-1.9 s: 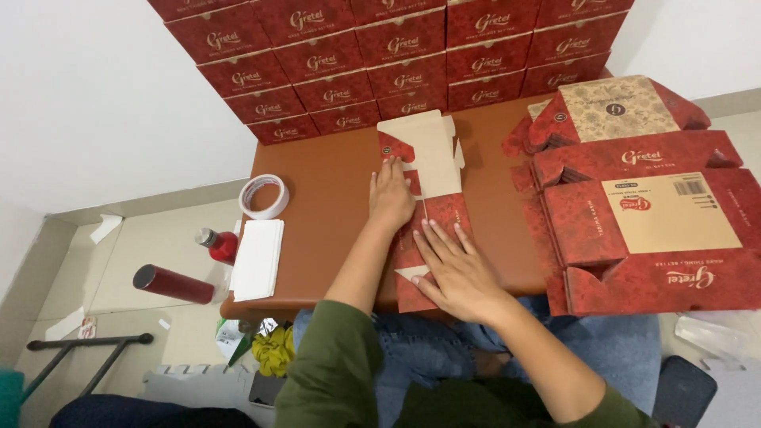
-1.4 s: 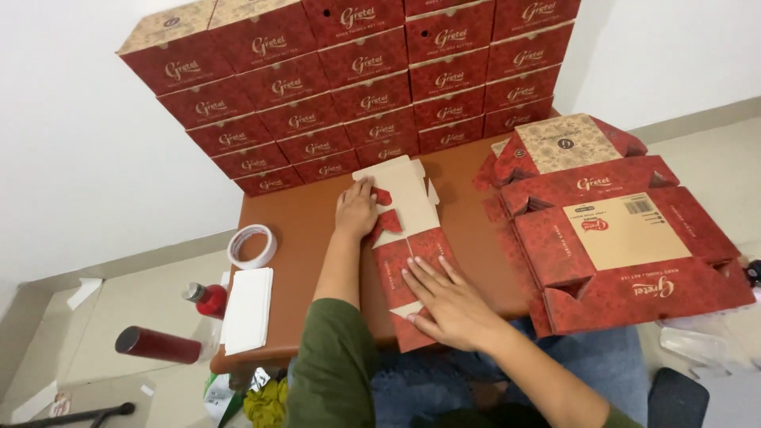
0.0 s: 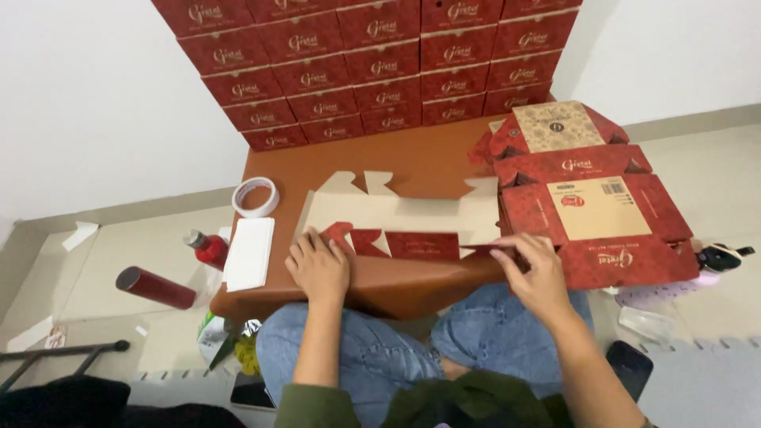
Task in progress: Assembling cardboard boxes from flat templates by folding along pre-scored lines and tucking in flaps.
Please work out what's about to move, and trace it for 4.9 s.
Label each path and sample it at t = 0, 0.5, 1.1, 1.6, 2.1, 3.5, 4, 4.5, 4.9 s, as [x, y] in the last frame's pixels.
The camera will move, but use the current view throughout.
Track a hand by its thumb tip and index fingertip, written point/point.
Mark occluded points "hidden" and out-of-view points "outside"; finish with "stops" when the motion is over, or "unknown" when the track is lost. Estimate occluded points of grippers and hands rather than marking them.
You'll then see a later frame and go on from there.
red and tan cardboard box: [402, 222] [393, 221] [394, 208] [425, 201] [422, 203] [405, 201] [405, 203] [403, 204] [398, 203]
left hand: [334, 243]/[312, 229] [423, 251]/[424, 241] [434, 240]/[432, 244] [389, 257]/[396, 249] [428, 295]/[431, 286] [387, 275]/[385, 270] [387, 268]/[385, 261] stops
right hand: [493, 254]/[492, 249] [471, 254]/[469, 248] [462, 247]/[449, 245] [509, 238]/[500, 227] [440, 246]/[422, 224] [409, 244]/[403, 242] [457, 260]/[453, 230] [458, 240]/[449, 227] [427, 246]/[414, 233]

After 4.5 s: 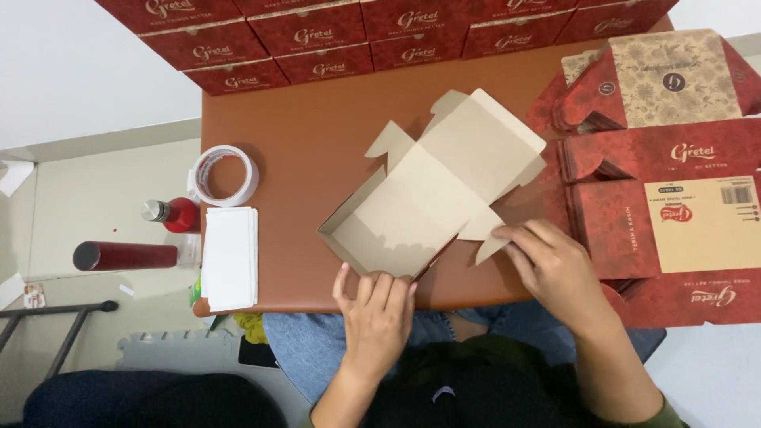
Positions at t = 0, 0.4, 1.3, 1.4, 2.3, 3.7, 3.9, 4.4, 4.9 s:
white paper napkin: hidden hidden hidden hidden hidden [209, 239] [252, 242] [452, 242] [455, 226]
left hand: [408, 283]/[406, 282] [412, 284]/[409, 282] [390, 305]/[372, 271] [416, 314]/[404, 284] [396, 244]/[400, 232] [219, 268]/[216, 261] [249, 284]/[243, 270] [403, 259]/[397, 222] [422, 219]/[426, 226]
right hand: [509, 249]/[498, 232] [468, 263]/[452, 248] [490, 253]/[459, 218] [508, 250]/[481, 215] [449, 284]/[432, 249] [453, 296]/[443, 273] [451, 303]/[441, 255] [481, 238]/[510, 201] [469, 213]/[473, 229]

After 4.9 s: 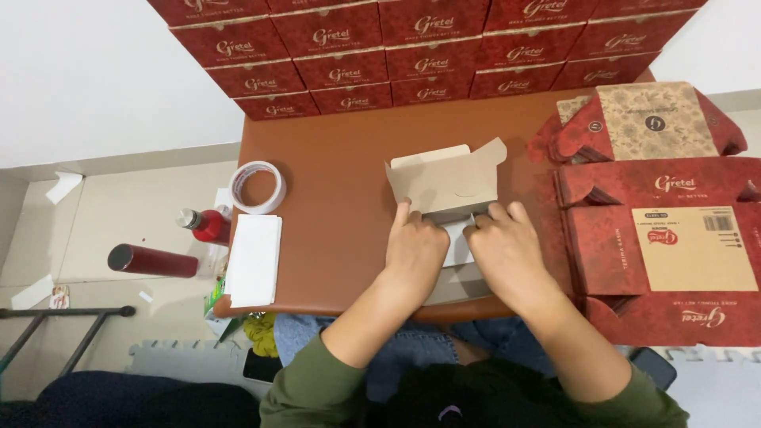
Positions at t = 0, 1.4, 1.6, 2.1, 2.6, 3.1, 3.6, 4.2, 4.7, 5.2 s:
red and tan cardboard box: [452, 216] [456, 222] [450, 242] stops
left hand: [429, 235]/[432, 242] [383, 228]/[369, 202] [387, 238]/[378, 209] [397, 262]/[407, 222] [397, 269]/[398, 218] [399, 271]/[400, 224] stops
right hand: [472, 231]/[476, 246] [521, 189]/[534, 163] [524, 226]/[528, 201] [511, 263]/[497, 227] [512, 260]/[493, 229] [514, 256]/[495, 226] [516, 261]/[502, 229] [516, 262]/[505, 230] [520, 258]/[506, 226] [512, 260]/[504, 227]

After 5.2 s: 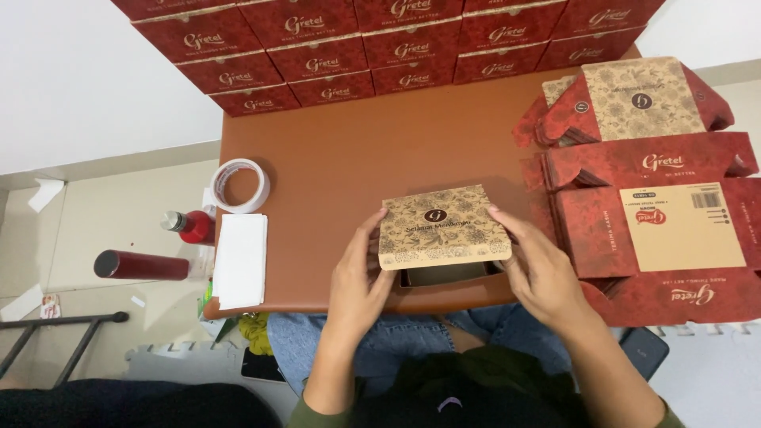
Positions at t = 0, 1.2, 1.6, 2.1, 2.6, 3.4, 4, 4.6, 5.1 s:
red and tan cardboard box: [442, 233] [441, 227] [442, 227] [439, 216] [495, 157] outside outside outside outside
left hand: [394, 265]/[388, 211] [398, 280]/[397, 270] [396, 281]/[399, 274] [406, 269]/[385, 237] [448, 204]/[446, 154] outside outside outside [582, 284]/[593, 222]
right hand: [502, 245]/[491, 213] [503, 272]/[499, 253] [509, 270]/[499, 258] [499, 267]/[494, 251] [578, 192]/[576, 176] outside outside outside [594, 250]/[615, 198]

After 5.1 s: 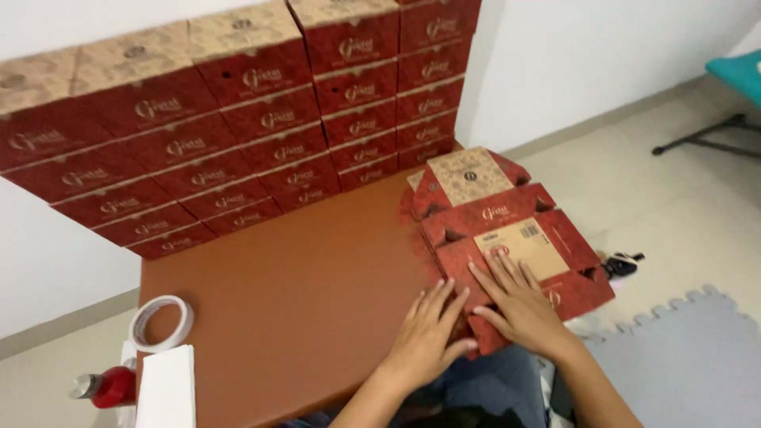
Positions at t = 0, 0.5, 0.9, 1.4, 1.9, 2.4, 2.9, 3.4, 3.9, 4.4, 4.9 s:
flat red and tan box template: [509, 235] [520, 236] [518, 234] [523, 232] [525, 232] [507, 219] [334, 312] [303, 306] [301, 300] [300, 302] [313, 309]
left hand: [471, 341]/[461, 288] [480, 322]/[465, 272] [478, 320]/[463, 269] [478, 321]/[464, 271] [479, 327]/[455, 268] [466, 376]/[412, 322] [331, 427]/[331, 409] [279, 396]/[269, 402] [302, 382]/[292, 351] [295, 383]/[286, 354] [336, 416]/[298, 364]
right hand: [477, 310]/[475, 265] [493, 335]/[493, 306] [497, 352]/[492, 309] [518, 328]/[508, 302] [549, 307]/[544, 287] [611, 285]/[598, 299] [419, 355]/[419, 330] [336, 425]/[318, 375] [374, 381]/[376, 326] [307, 420]/[298, 367] [378, 388]/[382, 319]

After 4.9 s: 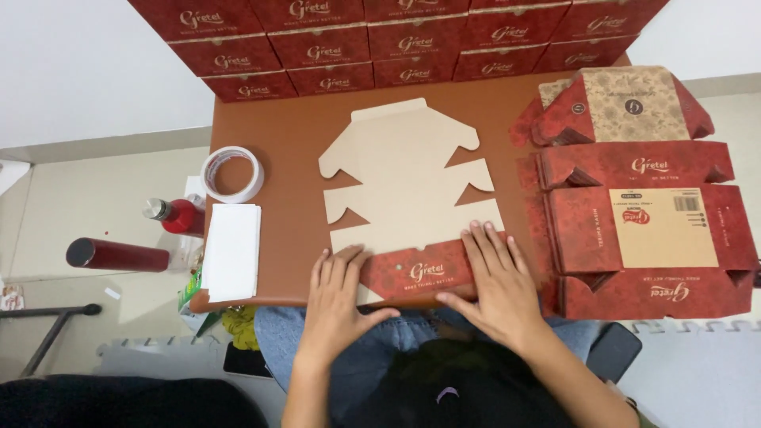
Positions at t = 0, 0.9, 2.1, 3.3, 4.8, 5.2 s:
flat red and tan box template: [411, 204] [412, 226] [404, 235] [402, 230] [378, 236] [384, 239]
left hand: [395, 312]/[370, 253] [345, 252]/[330, 236] [346, 166]/[337, 155] [427, 252]/[433, 226] [357, 281]/[335, 239] [359, 279]/[336, 240]
right hand: [440, 300]/[464, 235] [452, 242]/[460, 208] [432, 286]/[437, 259] [448, 272]/[456, 236] [394, 276]/[402, 223] [377, 160]/[392, 124]

